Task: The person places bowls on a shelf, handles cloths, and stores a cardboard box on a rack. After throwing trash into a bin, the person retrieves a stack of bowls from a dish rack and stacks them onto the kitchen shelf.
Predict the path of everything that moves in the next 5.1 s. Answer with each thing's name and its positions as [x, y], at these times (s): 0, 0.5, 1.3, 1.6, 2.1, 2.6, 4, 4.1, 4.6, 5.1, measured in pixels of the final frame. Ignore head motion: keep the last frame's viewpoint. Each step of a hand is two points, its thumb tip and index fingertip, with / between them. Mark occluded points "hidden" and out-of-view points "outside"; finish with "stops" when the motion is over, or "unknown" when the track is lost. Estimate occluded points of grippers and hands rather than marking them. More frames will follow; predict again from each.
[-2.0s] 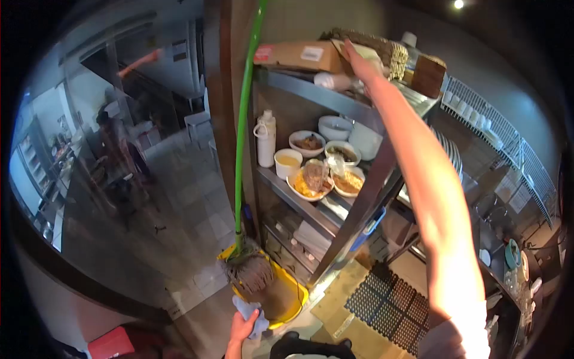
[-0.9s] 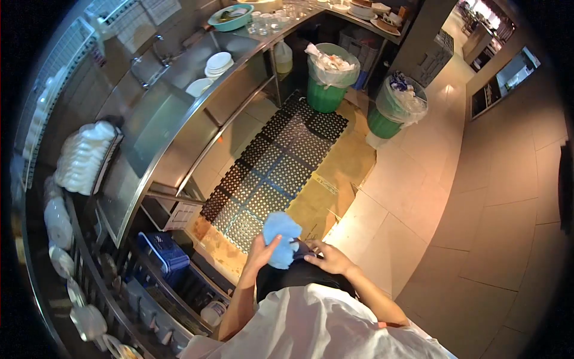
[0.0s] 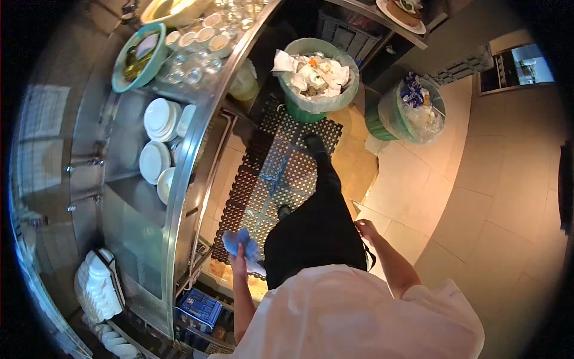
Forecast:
blue cloth: [242, 249] [276, 210] [280, 220] [283, 214] [280, 217] [277, 209] [230, 164] [229, 160] [233, 121] [144, 168]
white paper napkin: [284, 62] [284, 62] [279, 85] [286, 79] [301, 81] [303, 80] [303, 80] [303, 80] hidden hidden
left hand: [241, 241]/[241, 239] [284, 182]/[281, 189] [287, 187]/[283, 199] [290, 180]/[286, 191] [285, 184]/[281, 193] [283, 177]/[281, 185] [212, 198]/[215, 197] [206, 191]/[207, 189] [178, 167]/[183, 173] [158, 277]/[142, 261]
right hand: [355, 220]/[355, 222] [375, 135]/[373, 138] [292, 71]/[291, 71] [309, 76]/[301, 64] [315, 69]/[312, 63] [320, 95]/[321, 92] [217, 162]/[235, 160] [219, 148]/[241, 141] [201, 91]/[207, 92] [72, 159]/[83, 186]

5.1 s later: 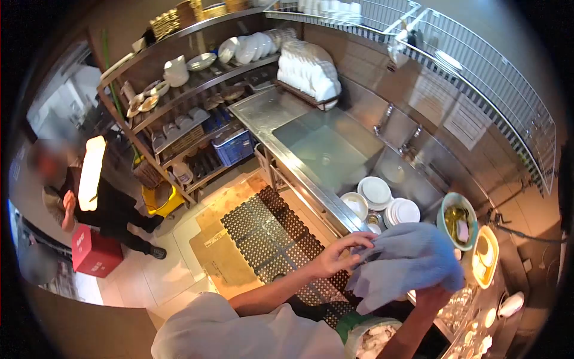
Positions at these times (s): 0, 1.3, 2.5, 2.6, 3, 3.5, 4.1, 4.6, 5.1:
blue cloth: [408, 262] [253, 142] [124, 59] [133, 56] stops
left hand: [363, 258]/[373, 245] [213, 149]/[217, 151] [116, 49]/[114, 46] [129, 36]/[131, 33] [173, 67]/[173, 64] [175, 70]/[164, 71] [141, 90]/[140, 91] [93, 167]/[90, 173] [83, 175]/[77, 171]
right hand: [450, 273]/[436, 258] [234, 117]/[229, 107] [183, 98]/[181, 95] [183, 99]/[180, 97] [185, 71]/[190, 64] [179, 74]/[183, 66] [183, 78]/[188, 71] [180, 81]/[180, 74] [173, 96]/[174, 95]

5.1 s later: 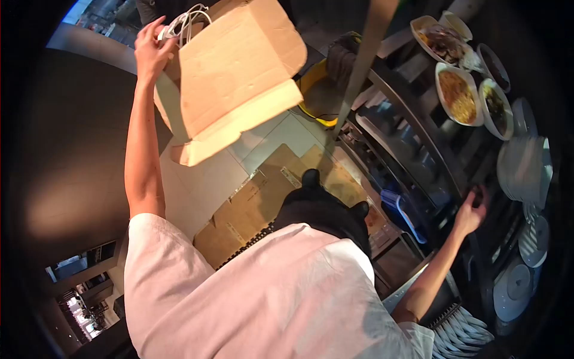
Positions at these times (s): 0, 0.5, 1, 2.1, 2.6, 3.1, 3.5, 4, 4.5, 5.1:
stack of white square bowls: [524, 171] [524, 171] [524, 171] [524, 171] [524, 171] [528, 170] [524, 177] [516, 183] [510, 182] [464, 234]
white charger with coiled cable: [184, 25] [182, 29] [186, 33] [197, 29] [161, 27] stops
left hand: [176, 32]/[166, 14] [178, 40]/[180, 26] [186, 43]/[187, 19] [206, 23]/[198, 30] [465, 155]/[468, 153] [552, 168]/[553, 149] [549, 163]/[546, 158] [532, 172]/[531, 171] [510, 161]/[515, 167] [446, 199]/[459, 205]
right hand: [477, 186]/[482, 182] [472, 188]/[478, 183] [472, 188]/[477, 184] [474, 191]/[480, 187] [530, 223]/[529, 217] [548, 213]/[540, 183] [545, 219]/[538, 189] [529, 215]/[525, 198] [522, 214]/[519, 196] [483, 254]/[476, 228]

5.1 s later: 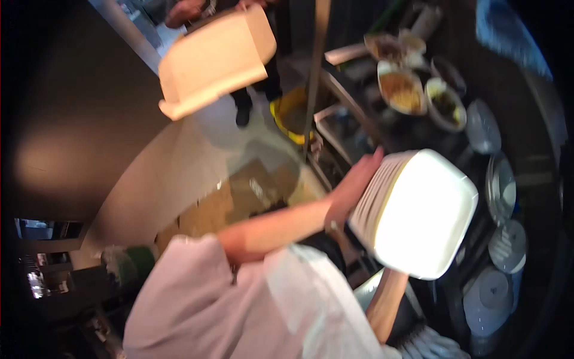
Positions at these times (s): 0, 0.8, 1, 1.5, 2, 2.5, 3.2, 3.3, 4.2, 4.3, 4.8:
stack of white square bowls: [415, 214] [201, 218] [177, 210] [138, 170] [130, 126] [135, 92] [175, 37] [181, 32] [184, 1] outside outside
left hand: [376, 149]/[397, 166] [143, 191]/[161, 189] [128, 194]/[142, 186] [109, 161]/[119, 152] [109, 113]/[119, 110] [127, 73]/[133, 74] [171, 17]/[175, 20] [178, 14]/[182, 16] outside outside outside
right hand: [437, 222]/[425, 198] [179, 174]/[174, 177] [151, 167]/[149, 175] [122, 131]/[123, 140] [122, 92]/[122, 101] [135, 63]/[136, 67] [178, 17]/[179, 22] [182, 14]/[183, 18] outside outside outside

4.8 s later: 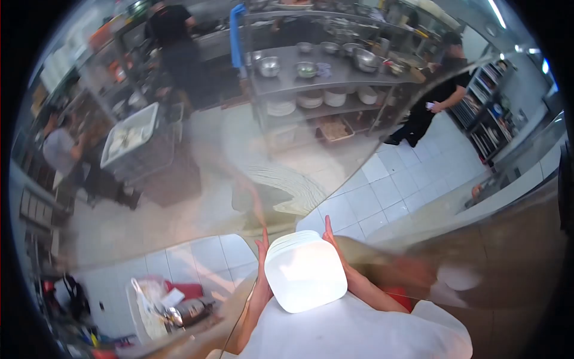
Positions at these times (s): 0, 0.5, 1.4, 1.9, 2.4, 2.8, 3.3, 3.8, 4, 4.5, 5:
stack of white square bowls: [305, 271] [305, 189] [398, 146] [407, 113] [388, 105] [366, 98] [362, 93] [364, 91] stops
left hand: [265, 244]/[282, 235] [282, 147]/[297, 159] [396, 126]/[397, 134] [406, 108]/[406, 115] [380, 101]/[387, 110] [361, 95]/[365, 103] [357, 92]/[358, 98] [358, 92]/[358, 97] [357, 87]/[360, 92] [358, 87]/[356, 90] [369, 125]/[363, 129]
right hand: [325, 235]/[329, 223] [341, 168]/[343, 165] [414, 147]/[407, 147] [422, 114]/[417, 113] [396, 108]/[395, 110] [371, 101]/[368, 107] [365, 96]/[364, 102] [367, 100]/[366, 103] [363, 101]/[363, 104] [375, 141]/[372, 142] [380, 164]/[377, 162]

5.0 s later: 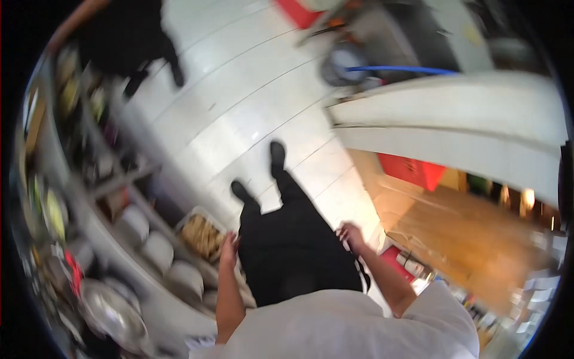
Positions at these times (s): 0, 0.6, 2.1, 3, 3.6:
left hand: [231, 230]/[233, 229] [313, 198]/[311, 195] [463, 204]/[460, 205] [478, 156]/[476, 157] [491, 150]/[489, 151]
right hand: [346, 223]/[341, 226] [385, 274]/[376, 270] [455, 241]/[450, 241] [478, 195]/[476, 194] [487, 182]/[485, 182]

